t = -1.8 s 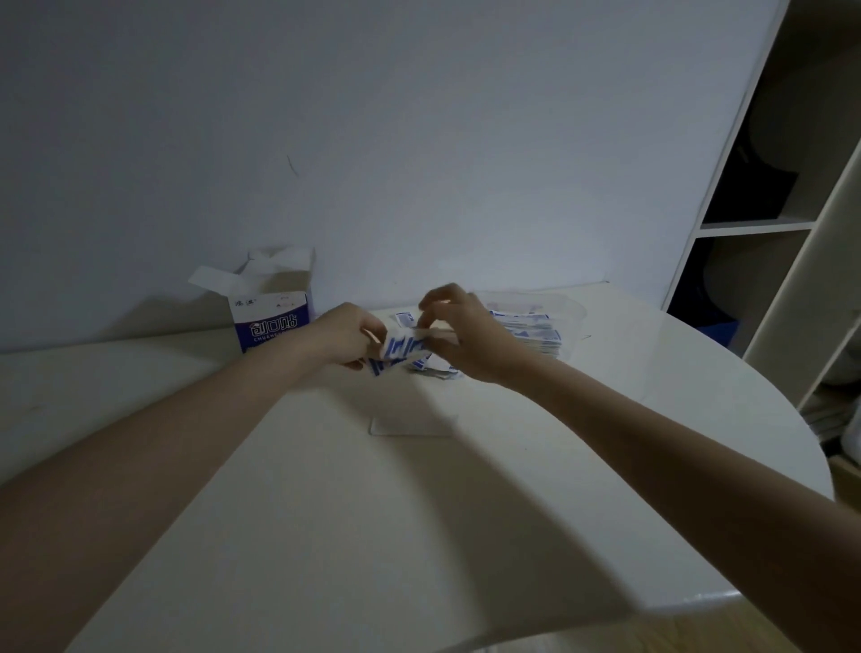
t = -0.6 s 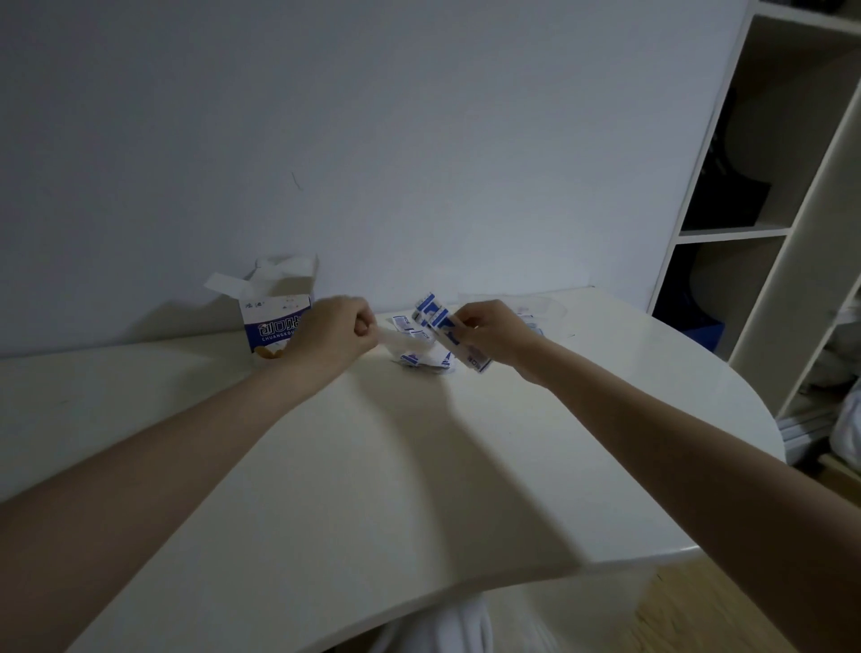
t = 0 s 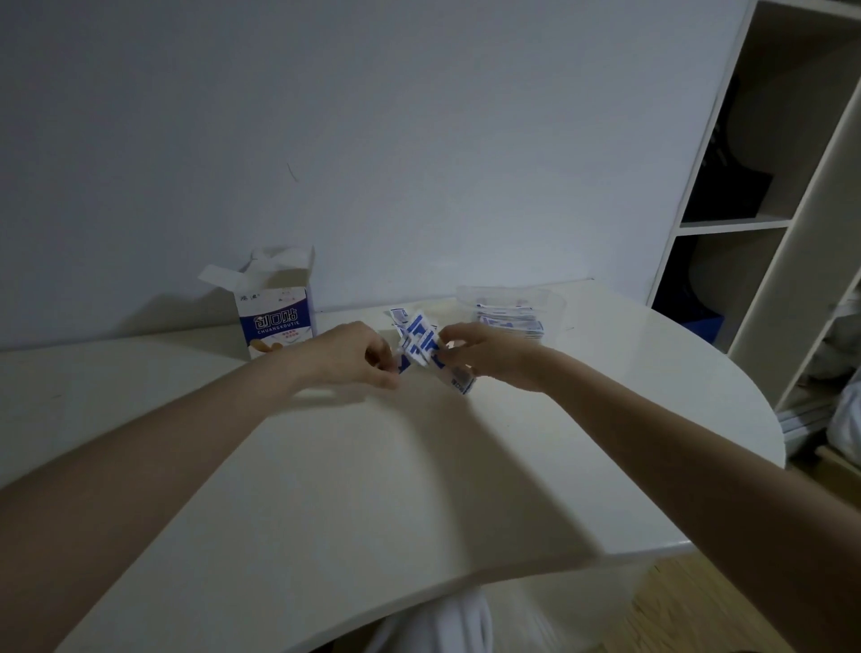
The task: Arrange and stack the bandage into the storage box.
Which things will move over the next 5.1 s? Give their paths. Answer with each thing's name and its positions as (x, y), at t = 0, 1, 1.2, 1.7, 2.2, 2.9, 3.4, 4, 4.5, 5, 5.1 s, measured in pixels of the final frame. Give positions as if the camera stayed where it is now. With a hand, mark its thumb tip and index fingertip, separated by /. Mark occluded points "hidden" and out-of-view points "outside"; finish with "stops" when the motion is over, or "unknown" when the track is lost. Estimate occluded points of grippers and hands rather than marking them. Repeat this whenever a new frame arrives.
bunch of blue and white bandages: (439, 358) (458, 385) (454, 379) (451, 367) (510, 298) (516, 310) (517, 312) (503, 308) stops
left hand: (396, 384)/(394, 382) (431, 389)/(430, 382) (429, 386)/(432, 379) (417, 360)/(424, 355) (474, 295)/(472, 294) (481, 289)/(476, 305) (509, 283)/(482, 313) (425, 339)/(423, 340) (407, 365)/(407, 350) (383, 358)/(375, 360) (384, 360)/(378, 361)
right hand: (440, 357)/(431, 364) (484, 393)/(486, 381) (479, 388)/(477, 384) (485, 365)/(483, 380) (540, 293)/(538, 291) (540, 299)/(547, 307) (526, 290)/(527, 297) (452, 332)/(417, 331) (430, 374)/(419, 359) (433, 358)/(438, 347) (432, 380)/(438, 362)

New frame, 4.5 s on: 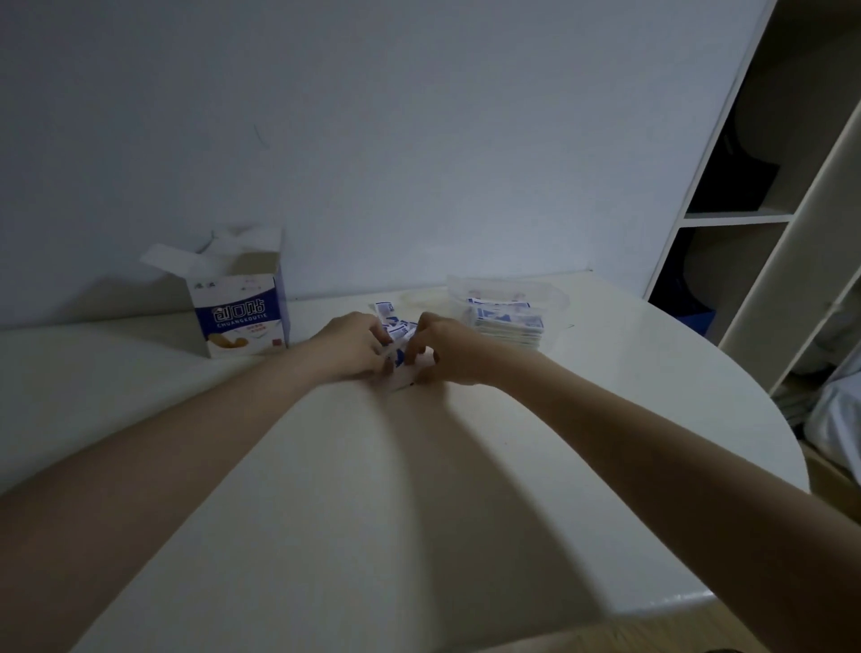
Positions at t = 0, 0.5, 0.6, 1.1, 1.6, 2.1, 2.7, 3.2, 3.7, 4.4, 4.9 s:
bunch of blue and white bandages: (410, 369) (425, 374) (422, 375) (403, 346) (402, 330) (429, 305) (441, 361) (438, 355) (450, 358) (443, 297) (473, 342)
left hand: (391, 366)/(392, 348) (364, 359)/(355, 361) (365, 361)/(358, 364) (369, 354)/(364, 358) (372, 349)/(369, 355) (404, 333)/(406, 340) (421, 371)/(402, 381) (431, 358)/(423, 354) (381, 348)/(381, 348) (397, 317)/(405, 317) (410, 324)/(398, 329)
right hand: (417, 378)/(405, 359) (421, 361)/(427, 348) (419, 386)/(426, 364) (420, 360)/(436, 360) (412, 323)/(414, 325) (428, 316)/(421, 315) (452, 389)/(447, 379) (449, 386)/(436, 375) (444, 357)/(472, 364) (451, 284)/(449, 282) (471, 334)/(477, 349)

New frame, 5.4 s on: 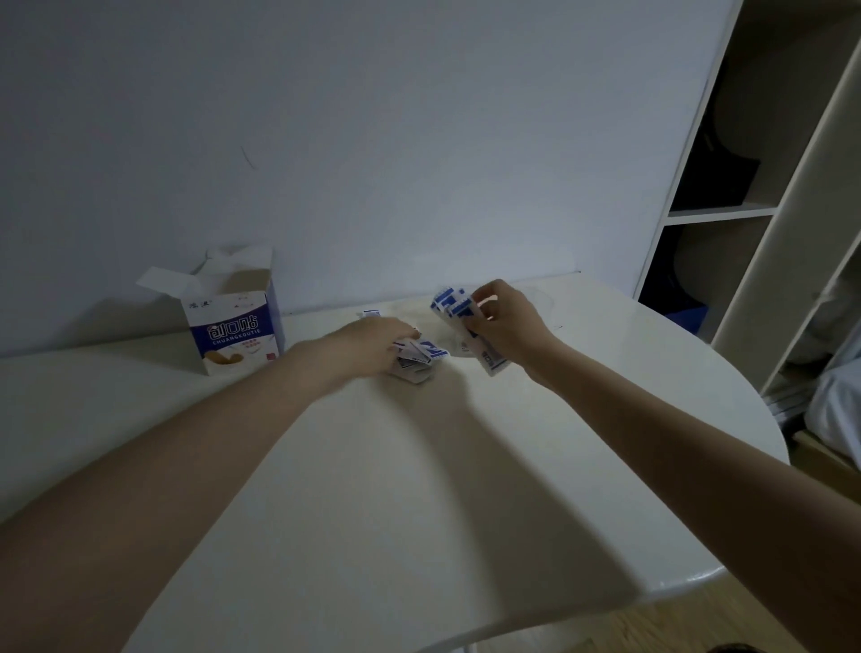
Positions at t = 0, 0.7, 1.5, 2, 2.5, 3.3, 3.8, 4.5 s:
bunch of blue and white bandages: (470, 329) (412, 387) (441, 386) (453, 390) (469, 324) (492, 303) (496, 302) (487, 304)
left hand: (389, 343)/(415, 331) (374, 390)/(388, 384) (417, 376)/(412, 383) (427, 382)/(423, 379) (430, 320)/(433, 311) (448, 293)/(451, 293) (459, 290)/(455, 294) (366, 405)/(376, 368)
right hand: (465, 316)/(465, 303) (421, 390)/(412, 373) (456, 385)/(464, 381) (475, 376)/(479, 389) (487, 316)/(485, 319) (526, 296)/(518, 292) (525, 293)/(520, 294) (425, 384)/(415, 373)

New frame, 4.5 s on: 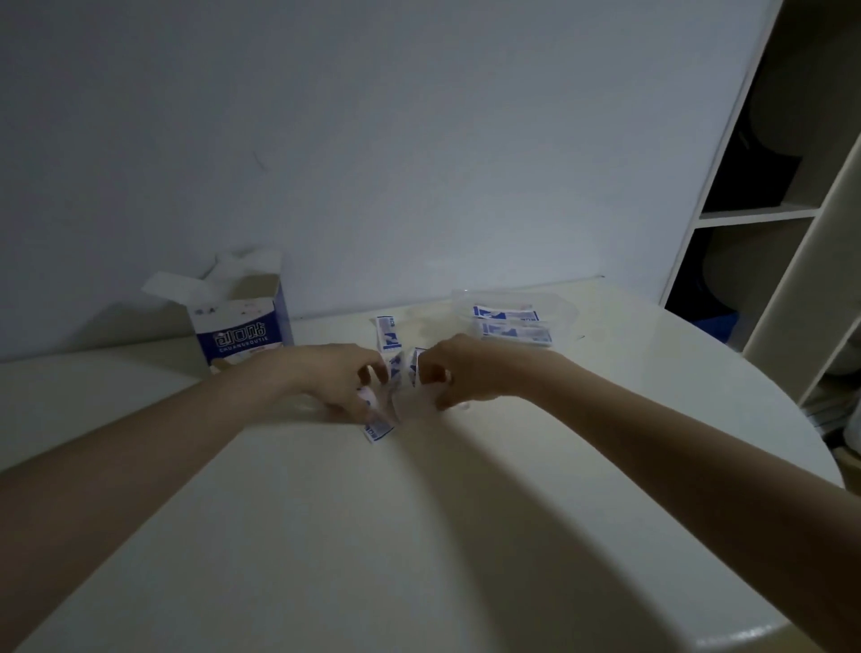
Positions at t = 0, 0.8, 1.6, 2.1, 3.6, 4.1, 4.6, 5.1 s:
bunch of blue and white bandages: (420, 397) (396, 350) (457, 375) (414, 377) (460, 384) (461, 380) (461, 369) (427, 330)
left hand: (375, 419)/(387, 379) (393, 376)/(393, 360) (375, 375)/(366, 376) (390, 389)/(393, 388) (400, 364)/(441, 356) (398, 356)/(415, 361) (410, 332)/(400, 336) (411, 337)/(413, 336)
right hand: (437, 398)/(427, 386) (408, 358)/(412, 362) (461, 355)/(457, 365) (406, 362)/(418, 360) (472, 374)/(466, 380) (473, 375)/(460, 373) (459, 366)/(473, 375) (431, 323)/(422, 334)

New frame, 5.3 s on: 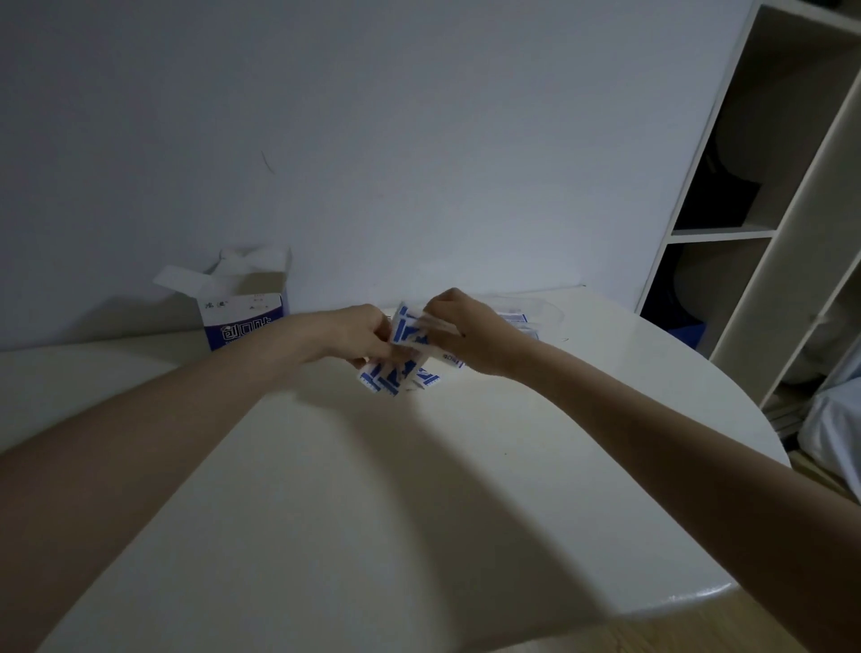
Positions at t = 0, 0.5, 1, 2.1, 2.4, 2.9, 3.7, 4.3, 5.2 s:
bunch of blue and white bandages: (428, 337) (466, 387) (448, 374) (511, 279) (511, 314) (521, 315) (508, 316) stops
bunch of blue and white bandages: hidden hidden hidden (418, 370) (418, 370) (418, 370) (418, 370) (425, 386) (450, 346)
left hand: (415, 353)/(408, 361) (395, 371)/(391, 359) (415, 374)/(434, 383) (463, 281)/(465, 277) (461, 312)/(467, 310) (467, 298)/(465, 318) (377, 315)/(395, 307) (388, 375)/(390, 371) (411, 373)/(415, 349)
right hand: (423, 330)/(425, 338) (457, 385)/(451, 372) (450, 371)/(447, 363) (530, 279)/(529, 275) (528, 315)/(529, 311) (542, 307)/(548, 320) (430, 319)/(435, 320) (438, 391)/(429, 387) (444, 327)/(438, 320)

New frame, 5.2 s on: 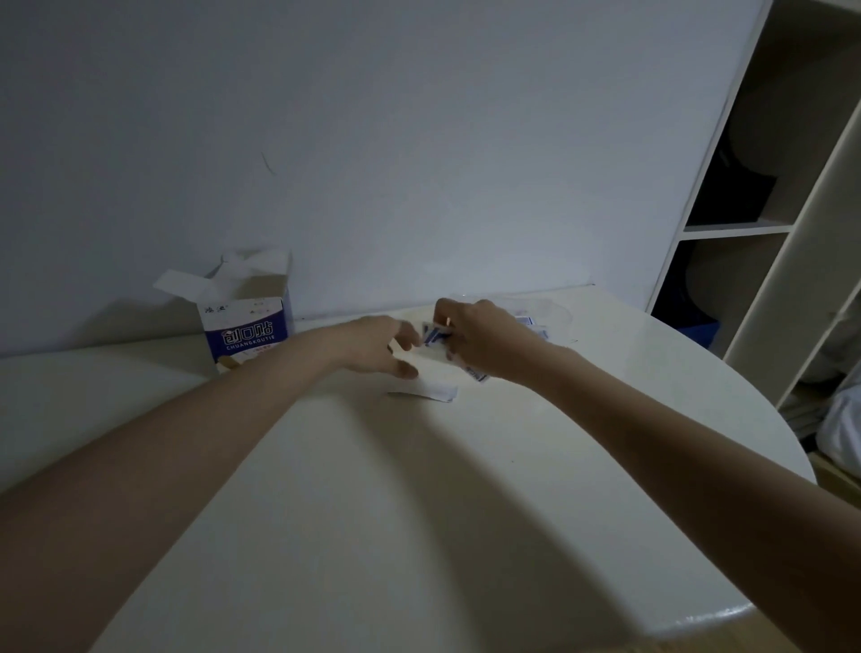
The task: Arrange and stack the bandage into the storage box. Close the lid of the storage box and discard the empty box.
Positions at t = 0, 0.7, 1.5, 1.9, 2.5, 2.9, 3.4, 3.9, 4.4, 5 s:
bunch of blue and white bandages: (455, 350) (473, 356) (450, 297) (444, 389) (496, 287) (503, 312) (506, 321) (508, 319) (502, 317) (502, 317)
clear plastic storage box lid: (515, 303) (515, 303) (515, 303) (515, 303) (515, 303) (515, 303) (515, 303) (515, 303) (512, 295) (501, 272)
left hand: (415, 377)/(419, 352) (379, 354)/(380, 356) (430, 327)/(429, 306) (421, 390)/(425, 394) (464, 280)/(453, 270) (481, 285)/(476, 289) (472, 275)/(466, 293) (483, 269)/(468, 293) (489, 255)/(466, 293) (447, 250)/(453, 272)
right hand: (448, 330)/(442, 323) (462, 343)/(469, 353) (455, 292)/(459, 286) (457, 388)/(467, 380) (527, 281)/(532, 272) (532, 304)/(531, 301) (541, 300)/(545, 302) (551, 292)/(554, 300) (563, 285)/(559, 298) (557, 260)/(539, 279)

